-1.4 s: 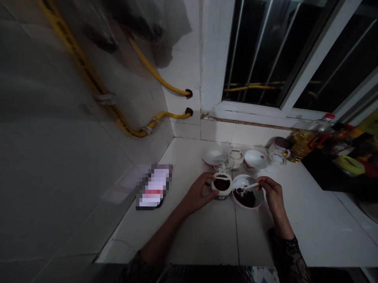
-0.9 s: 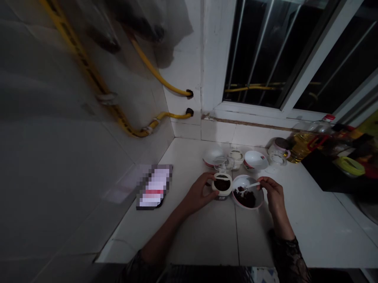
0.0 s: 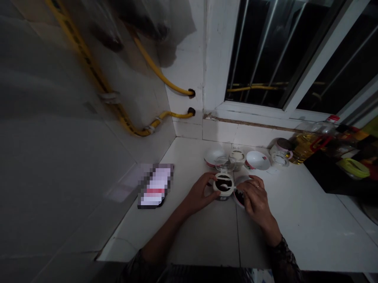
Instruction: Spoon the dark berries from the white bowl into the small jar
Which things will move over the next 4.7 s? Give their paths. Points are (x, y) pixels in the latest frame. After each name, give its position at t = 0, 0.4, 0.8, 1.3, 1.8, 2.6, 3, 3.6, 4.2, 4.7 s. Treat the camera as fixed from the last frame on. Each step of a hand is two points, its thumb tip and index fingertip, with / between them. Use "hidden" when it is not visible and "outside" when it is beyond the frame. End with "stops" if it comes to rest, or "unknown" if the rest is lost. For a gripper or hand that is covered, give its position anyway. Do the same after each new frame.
small white plastic spoon: (230, 188) (235, 186) (252, 185) (249, 191) (253, 189) (239, 181) (251, 183) (247, 190) (252, 187) (248, 181)
right hand: (247, 191)/(236, 190) (252, 190)/(244, 190) (263, 184)/(257, 183) (258, 183)/(255, 186) (263, 182)/(262, 184) (254, 183)/(249, 182) (263, 182)/(258, 181) (256, 183)/(254, 186) (262, 181)/(260, 182) (261, 177)/(258, 179)

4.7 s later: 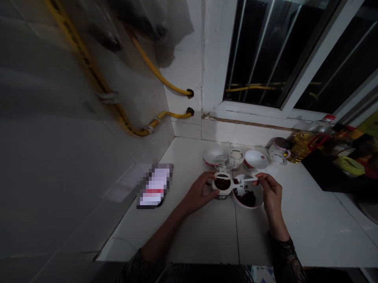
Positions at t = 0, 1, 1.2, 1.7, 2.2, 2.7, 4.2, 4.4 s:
small white plastic spoon: (246, 180) (247, 193) (247, 191) (251, 187) (252, 183) (239, 181) (249, 186) (249, 187)
right hand: (259, 176)/(256, 177) (254, 184)/(250, 187) (254, 183)/(252, 187) (260, 181)/(259, 182) (261, 178)/(260, 179) (254, 185)/(247, 184) (258, 181)/(256, 182) (258, 180)/(257, 182)

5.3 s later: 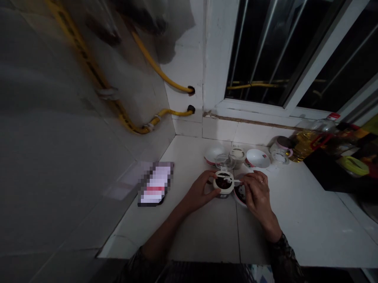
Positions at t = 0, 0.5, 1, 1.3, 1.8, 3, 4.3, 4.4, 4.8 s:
small white plastic spoon: (234, 180) (248, 183) (249, 186) (250, 185) (248, 178) (251, 184) (252, 185) (252, 183) (235, 180)
right hand: (247, 183)/(239, 183) (256, 180)/(251, 181) (257, 180)/(255, 182) (260, 179)/(258, 180) (260, 174)/(257, 175) (262, 181)/(256, 182) (261, 179)/(259, 181) (262, 178)/(260, 179) (249, 183)/(241, 184)

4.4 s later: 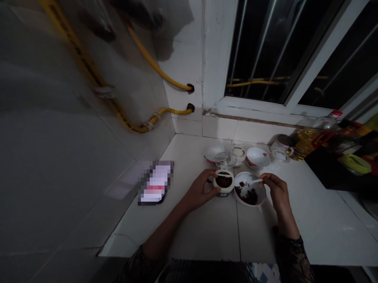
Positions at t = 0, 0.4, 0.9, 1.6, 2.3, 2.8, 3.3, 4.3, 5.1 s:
small white plastic spoon: (253, 182) (235, 179) (237, 180) (257, 188) (250, 187) (255, 184) (255, 179) (249, 184) (251, 184)
right hand: (262, 176)/(261, 178) (249, 182)/(242, 182) (251, 181)/(245, 181) (266, 187)/(259, 190) (257, 179)/(254, 184) (264, 178)/(262, 180) (265, 175)/(262, 176) (258, 179)/(253, 180) (259, 177)/(257, 179)

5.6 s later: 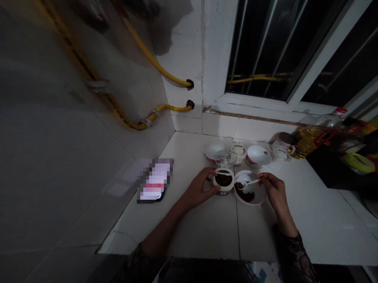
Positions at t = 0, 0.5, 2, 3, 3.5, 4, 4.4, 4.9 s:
right hand: (260, 176)/(258, 178) (261, 177)/(258, 178) (253, 178)/(249, 181) (263, 173)/(260, 174) (266, 176)/(260, 174) (253, 179)/(250, 182) (262, 177)/(259, 179) (263, 177)/(261, 178)

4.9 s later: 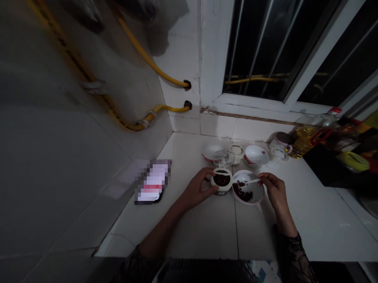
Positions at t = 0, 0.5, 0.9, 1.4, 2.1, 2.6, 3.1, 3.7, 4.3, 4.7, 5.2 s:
small white plastic spoon: (250, 182) (248, 175) (238, 175) (243, 184) (249, 181) (250, 180) (238, 174) (250, 181) (249, 182) (249, 181) (238, 174)
right hand: (261, 176)/(258, 178) (260, 171)/(258, 173) (253, 180)/(245, 178) (250, 178)/(246, 181) (258, 175)/(257, 176) (259, 175)/(257, 176) (252, 174)/(246, 174) (257, 178)/(253, 180) (258, 176)/(255, 179) (259, 176)/(257, 177) (253, 172)/(248, 174)

